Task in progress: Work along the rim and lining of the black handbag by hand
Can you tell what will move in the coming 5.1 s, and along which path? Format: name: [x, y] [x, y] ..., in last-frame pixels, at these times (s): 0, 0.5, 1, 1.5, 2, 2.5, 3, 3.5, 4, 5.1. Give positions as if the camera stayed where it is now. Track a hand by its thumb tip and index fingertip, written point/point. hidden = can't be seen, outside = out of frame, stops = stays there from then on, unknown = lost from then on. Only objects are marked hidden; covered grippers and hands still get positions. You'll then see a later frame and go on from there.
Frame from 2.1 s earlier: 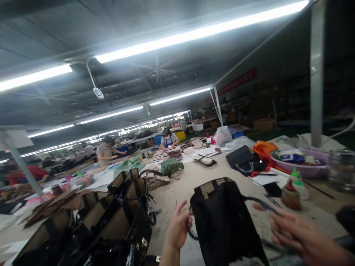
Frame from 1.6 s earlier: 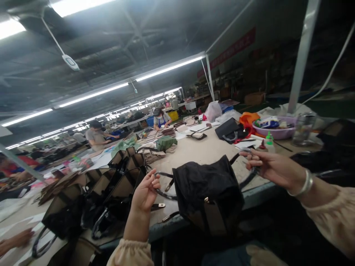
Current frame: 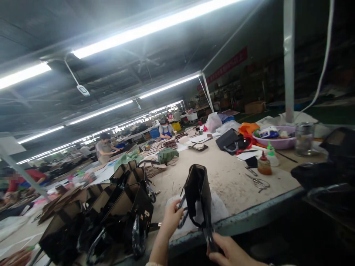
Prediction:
black handbag with black lining: [199, 196] [194, 205] [194, 214] [191, 217] [192, 214] [193, 214] [194, 213] [193, 214] [198, 211] [200, 208]
left hand: [184, 205]/[181, 200] [184, 207]/[181, 201] [181, 207]/[179, 201] [180, 206]/[179, 199] [179, 205]/[178, 197] [180, 202]/[180, 197] [182, 201]/[182, 196] [182, 200]/[183, 196] [181, 199]/[183, 198] [185, 195]/[185, 194]
right hand: [213, 254]/[208, 253] outside outside [186, 201]/[182, 198] [183, 201]/[185, 203] [184, 197]/[187, 199] [184, 196]/[188, 198] [185, 196]/[189, 198] [192, 191]/[195, 193] [194, 186]/[197, 188]

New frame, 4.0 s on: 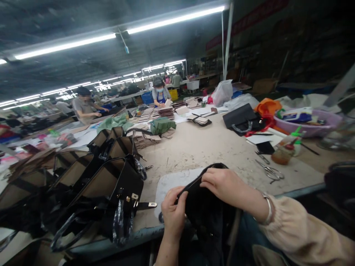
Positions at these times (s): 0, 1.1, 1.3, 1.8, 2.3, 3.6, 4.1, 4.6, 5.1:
black handbag with black lining: [211, 214] [214, 209] [212, 205] [210, 201] [210, 203] [211, 203] stops
left hand: [185, 192]/[187, 190] [191, 187]/[190, 184] [191, 183]/[191, 181] [191, 181]/[190, 180] [190, 182]/[189, 181] [199, 183]/[198, 183] [195, 181]/[195, 184] stops
right hand: [202, 183]/[205, 185] [206, 176]/[209, 178] [207, 178]/[209, 179] [206, 173]/[208, 174] stops

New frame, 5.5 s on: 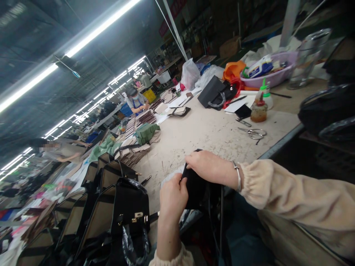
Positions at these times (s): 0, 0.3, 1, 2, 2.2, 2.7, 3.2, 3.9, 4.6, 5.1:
black handbag with black lining: [202, 194] [205, 193] [205, 189] [205, 193] [205, 190] [207, 187] stops
left hand: [184, 178]/[185, 182] [184, 171]/[185, 176] [186, 170]/[186, 178] [190, 168]/[191, 170] [189, 164]/[191, 167] [191, 164]/[193, 169] [190, 163]/[192, 169] [193, 158]/[194, 160] stops
right hand: [189, 166]/[190, 166] [194, 162]/[193, 164] [193, 157]/[195, 160] [194, 158]/[196, 160] [198, 156]/[197, 157] [201, 153]/[201, 153] [201, 153]/[201, 153] [200, 151]/[201, 153] [204, 150]/[201, 149] [203, 147]/[203, 148]

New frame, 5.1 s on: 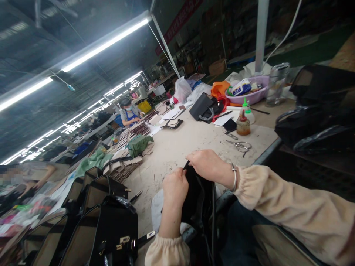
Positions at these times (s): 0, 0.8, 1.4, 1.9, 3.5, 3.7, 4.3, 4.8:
black handbag with black lining: [197, 203] [199, 206] [200, 202] [195, 210] [175, 192] [181, 190] stops
left hand: [183, 172]/[183, 176] [186, 170]/[186, 172] [182, 164]/[182, 166] [166, 173]/[163, 178] unknown
right hand: [191, 163]/[192, 164] [191, 162]/[190, 164] outside [218, 211]/[199, 201] [181, 169]/[177, 167] [183, 168]/[177, 167] [181, 165]/[178, 167] [178, 170]/[175, 169]

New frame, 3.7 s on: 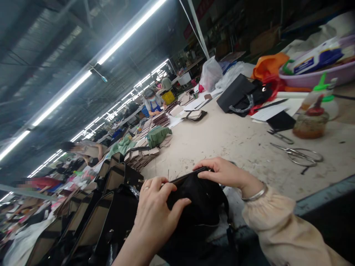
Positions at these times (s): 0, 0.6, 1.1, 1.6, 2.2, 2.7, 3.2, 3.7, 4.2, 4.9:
left hand: [184, 197]/[177, 191] [179, 182]/[179, 190] [177, 181]/[178, 189] [177, 182]/[178, 190] [178, 183]/[179, 189] [173, 186]/[171, 195] [172, 184]/[171, 194] [172, 187]/[171, 194] [167, 185]/[167, 193] [167, 185]/[166, 193]
right hand: [199, 176]/[193, 172] [198, 171]/[194, 172] [192, 177]/[189, 174] [191, 176]/[190, 176] [186, 181]/[187, 179] [186, 178]/[191, 181] [186, 178]/[192, 181] [179, 181]/[182, 186] [187, 176]/[189, 181] [185, 176]/[187, 180]

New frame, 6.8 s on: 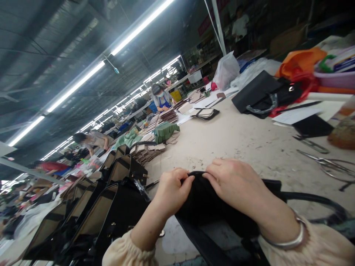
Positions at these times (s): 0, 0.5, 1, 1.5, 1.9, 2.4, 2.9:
black handbag with black lining: [222, 207] [222, 209] [221, 212] [223, 207] [227, 208] [225, 209] [232, 209]
left hand: [192, 177]/[188, 186] [190, 177]/[186, 186] [191, 183]/[187, 189] [186, 192]/[184, 180] [191, 193]/[188, 187] [184, 186]/[183, 192] [192, 177]/[191, 183]
right hand: [209, 173]/[213, 180] [206, 175]/[209, 181] [201, 175]/[201, 182] [220, 179]/[216, 167] [224, 178]/[219, 169] [200, 175]/[204, 180] [210, 172]/[209, 175]

